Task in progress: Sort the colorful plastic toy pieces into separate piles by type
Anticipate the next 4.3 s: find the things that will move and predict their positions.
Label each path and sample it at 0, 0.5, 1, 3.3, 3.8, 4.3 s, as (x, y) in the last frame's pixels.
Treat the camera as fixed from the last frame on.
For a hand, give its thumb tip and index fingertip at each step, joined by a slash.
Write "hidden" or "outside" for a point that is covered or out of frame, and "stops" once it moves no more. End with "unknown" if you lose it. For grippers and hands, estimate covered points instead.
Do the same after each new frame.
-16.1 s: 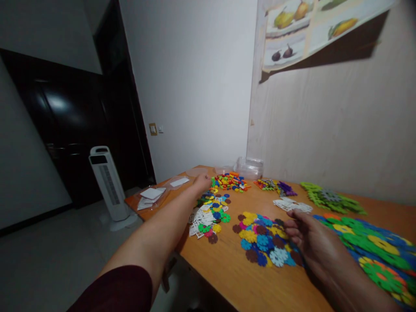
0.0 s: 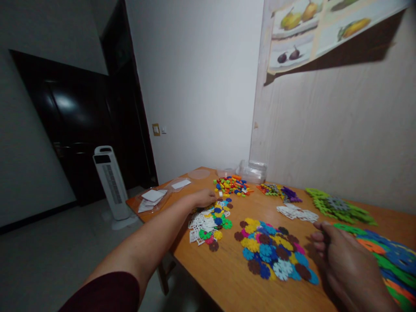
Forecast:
left hand: (216, 201)/(213, 205) (224, 197)/(226, 201) (225, 202)/(228, 204) (251, 201)/(251, 200) (197, 211)/(200, 209) (209, 201)/(208, 199)

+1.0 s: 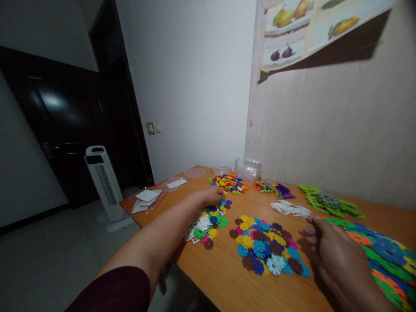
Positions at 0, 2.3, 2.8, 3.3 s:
left hand: (221, 200)/(223, 202) (246, 198)/(245, 198) (192, 210)/(196, 207) (204, 200)/(203, 198)

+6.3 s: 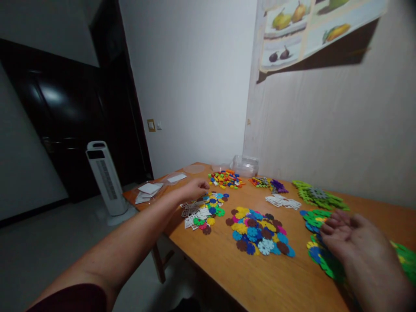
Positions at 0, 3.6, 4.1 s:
left hand: (207, 194)/(209, 192) (205, 189)/(205, 188) (216, 216)/(215, 201)

